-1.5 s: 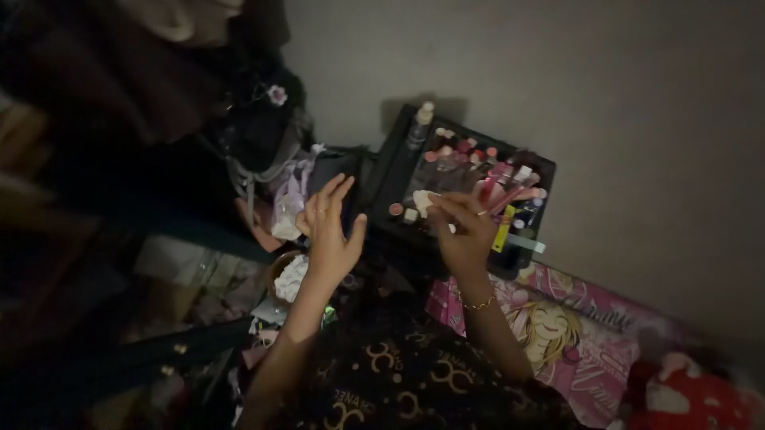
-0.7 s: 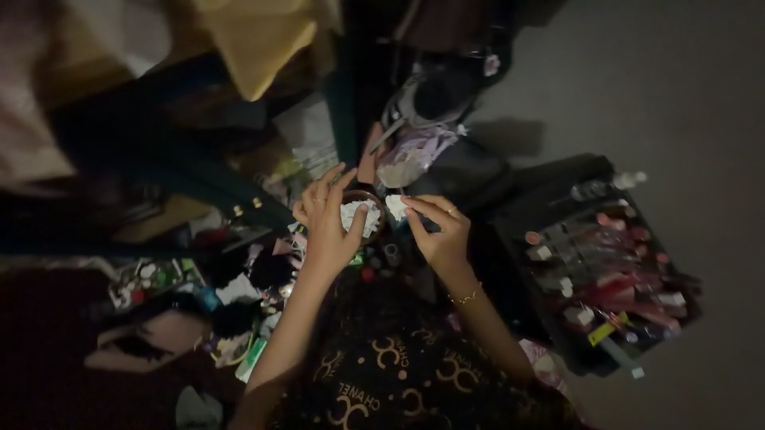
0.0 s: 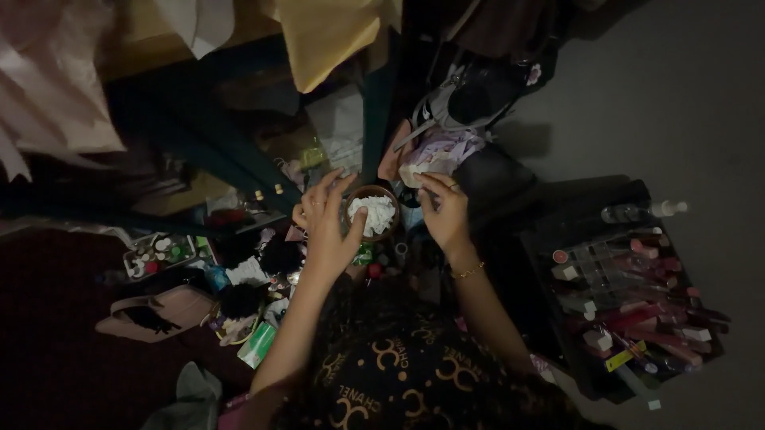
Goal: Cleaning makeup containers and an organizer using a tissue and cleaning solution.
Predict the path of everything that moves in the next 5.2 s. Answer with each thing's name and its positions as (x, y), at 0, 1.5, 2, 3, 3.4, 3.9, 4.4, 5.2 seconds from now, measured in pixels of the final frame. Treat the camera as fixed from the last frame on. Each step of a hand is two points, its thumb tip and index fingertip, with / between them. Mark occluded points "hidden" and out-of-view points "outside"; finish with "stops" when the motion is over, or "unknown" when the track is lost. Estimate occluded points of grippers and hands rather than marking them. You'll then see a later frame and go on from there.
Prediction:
lilac floral tissue pack: (443, 150) (458, 150) (468, 149) (474, 233) (473, 233) (472, 229) (459, 251) (481, 233)
left hand: (365, 211)/(354, 177) (464, 171)/(443, 175) (452, 163)/(445, 158) (469, 204)/(456, 205) (453, 192)/(441, 195) (419, 247)/(422, 225) (400, 231)/(425, 214) (466, 243)/(459, 197)
right hand: (419, 191)/(415, 174) (602, 256)/(611, 241) (616, 255)/(626, 236) (491, 251)/(494, 220) (487, 259)/(488, 247) (501, 265)/(497, 251) (529, 289)/(522, 275) (554, 244)/(534, 234)

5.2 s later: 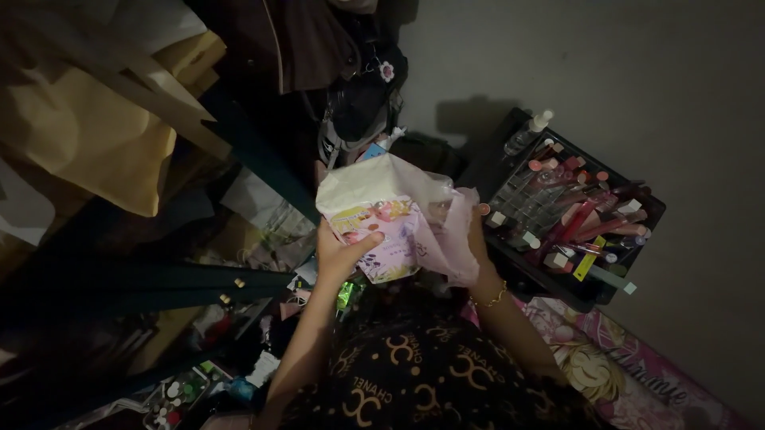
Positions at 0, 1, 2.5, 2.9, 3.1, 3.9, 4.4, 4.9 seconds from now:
lilac floral tissue pack: (388, 221) (386, 221) (392, 224) (393, 225) (392, 225) (348, 207) (358, 201) (384, 203)
stack of white tissues: hidden hidden hidden hidden hidden (513, 197) (432, 269) (392, 257)
left hand: (378, 235)/(355, 202) (377, 231)/(348, 199) (379, 240)/(352, 203) (380, 240)/(354, 205) (372, 238)/(351, 207) (314, 226)/(293, 209) (320, 230)/(306, 210) (345, 249)/(322, 221)
right hand: (447, 197)/(430, 198) (442, 211)/(432, 209) (439, 217)/(432, 213) (423, 231)/(433, 212) (430, 228)/(441, 208) (563, 206)/(564, 190) (451, 235)/(451, 236) (425, 244)/(427, 240)

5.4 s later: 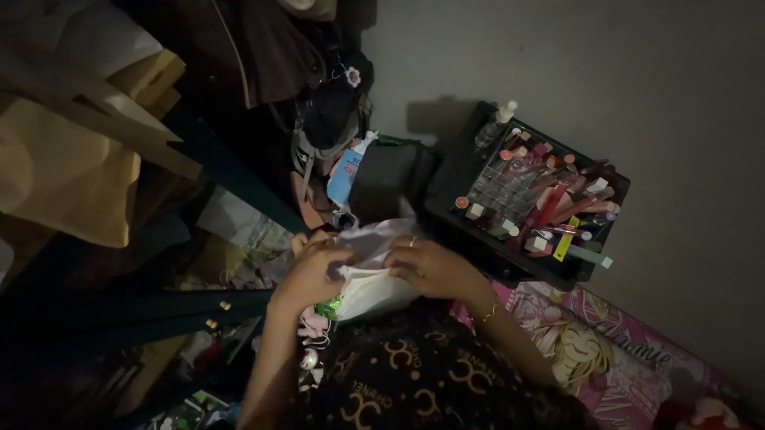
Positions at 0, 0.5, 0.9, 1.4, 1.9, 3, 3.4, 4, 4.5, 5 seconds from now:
lilac floral tissue pack: (371, 241) (361, 219) (340, 198) (339, 171) (336, 171) (358, 170) stops
stack of white tissues: (374, 293) (390, 248) (415, 233) (409, 213) (415, 202) (448, 193) (466, 167) (474, 145) (490, 148) (515, 138)
left hand: (342, 278)/(362, 254) (355, 240)/(354, 234) (343, 190)/(343, 174) (341, 191)/(341, 192) (296, 174)/(312, 164) (400, 194)/(406, 190) (421, 183)/(422, 181) (424, 178)/(421, 175) (446, 160)/(438, 156) (450, 143)/(450, 137)
right hand: (390, 275)/(391, 270) (415, 244)/(413, 236) (438, 238)/(440, 236) (439, 232)/(441, 230) (452, 226)/(454, 220) (465, 206)/(466, 190) (453, 213)/(484, 176) (447, 203)/(472, 159) (516, 240)/(502, 233) (612, 242)/(595, 239)

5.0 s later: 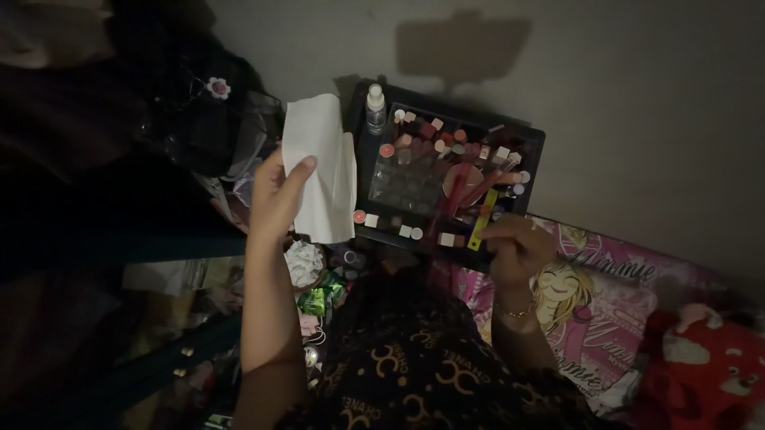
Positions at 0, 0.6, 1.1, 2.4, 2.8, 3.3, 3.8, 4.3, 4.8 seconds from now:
single white tissue sheet: (313, 155) (310, 173) (353, 224) (322, 156) (344, 128) (328, 127) (386, 127) (388, 138) (310, 146)
clear spray bottle with white nozzle: (375, 109) (375, 109) (375, 109) (375, 109) (395, 105) (417, 79) (418, 175) (416, 174) (465, 175)
small clear bottle cap: hidden hidden hidden hidden hidden hidden (396, 166) (398, 166) (308, 155)
left hand: (312, 161)/(316, 151) (256, 181)/(273, 150) (335, 233)/(331, 211) (319, 160)/(325, 162) (324, 147)/(316, 100) (337, 147)/(347, 138) (411, 170)/(399, 146) (396, 166)/(386, 156) (315, 150)/(311, 151)
right hand: (502, 228)/(483, 229) (461, 211)/(453, 204) (367, 244)/(373, 202) (410, 103)/(416, 76) (393, 105)/(395, 93) (424, 78)/(421, 56) (415, 181)/(412, 164) (410, 182)/(411, 164) (447, 179)/(449, 168)

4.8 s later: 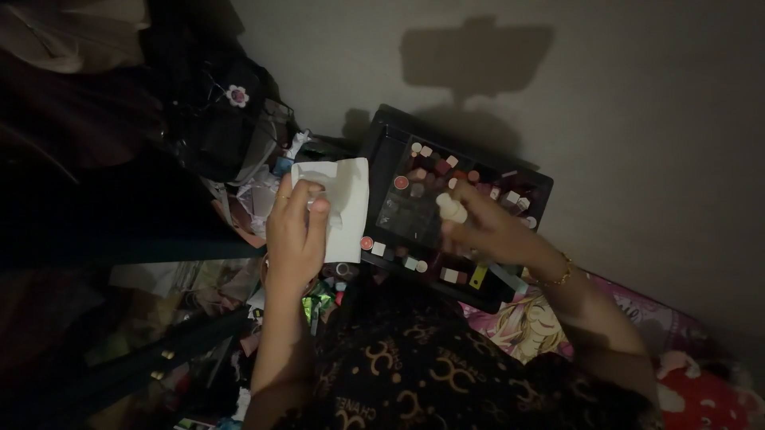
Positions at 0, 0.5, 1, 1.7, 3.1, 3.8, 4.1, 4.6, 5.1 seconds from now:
single white tissue sheet: (320, 189) (316, 189) (328, 192) (331, 194) (337, 195) (340, 196) (352, 193) (353, 195) (360, 202)
clear spray bottle with white nozzle: (461, 221) (471, 221) (467, 211) (423, 207) (423, 221) (442, 228) (442, 232) (432, 225) (431, 234)
small clear bottle cap: (318, 197) (314, 204) (331, 206) (334, 206) (341, 209) (344, 212) (356, 211) (358, 213) (375, 223)
left hand: (325, 196)/(320, 191) (321, 204)/(317, 199) (340, 207)/(334, 202) (343, 209)/(336, 204) (351, 211)/(343, 208) (355, 215)/(345, 211) (366, 213)/(355, 208) (367, 215)/(357, 211) (379, 226)/(368, 212)
right hand: (446, 228)/(448, 216) (473, 199)/(439, 199) (455, 206)/(443, 190) (424, 218)/(397, 192) (428, 230)/(409, 203) (452, 241)/(425, 210) (450, 241)/(431, 213) (438, 231)/(418, 206) (428, 242)/(406, 208)

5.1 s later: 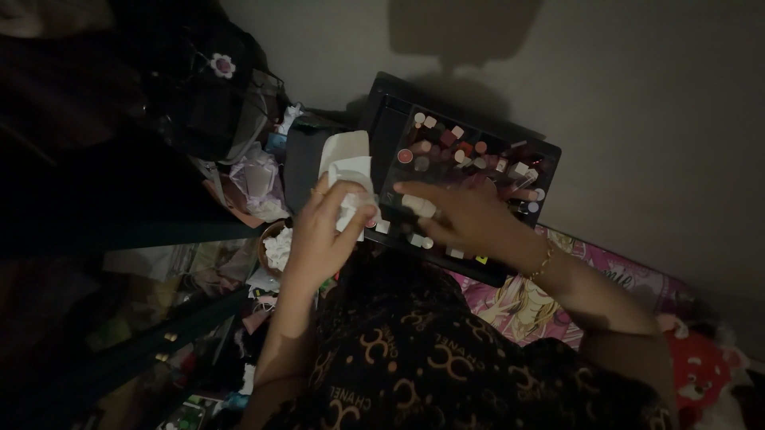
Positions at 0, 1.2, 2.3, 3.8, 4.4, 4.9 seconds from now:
single white tissue sheet: (351, 182) (292, 187) (357, 185) (421, 207) (427, 212) (427, 214)
clear spray bottle with white nozzle: (428, 213) (390, 93) (386, 109) stops
left hand: (373, 207)/(361, 192) (306, 208)/(304, 185) (353, 230)/(310, 143) (333, 209)/(323, 172) (328, 209)/(321, 173) (329, 211)/(325, 178)
right hand: (425, 221)/(402, 186) (385, 93)/(384, 66) (379, 198)/(356, 150) (443, 213)/(443, 209) (444, 225)/(452, 224) (437, 223)/(446, 222)

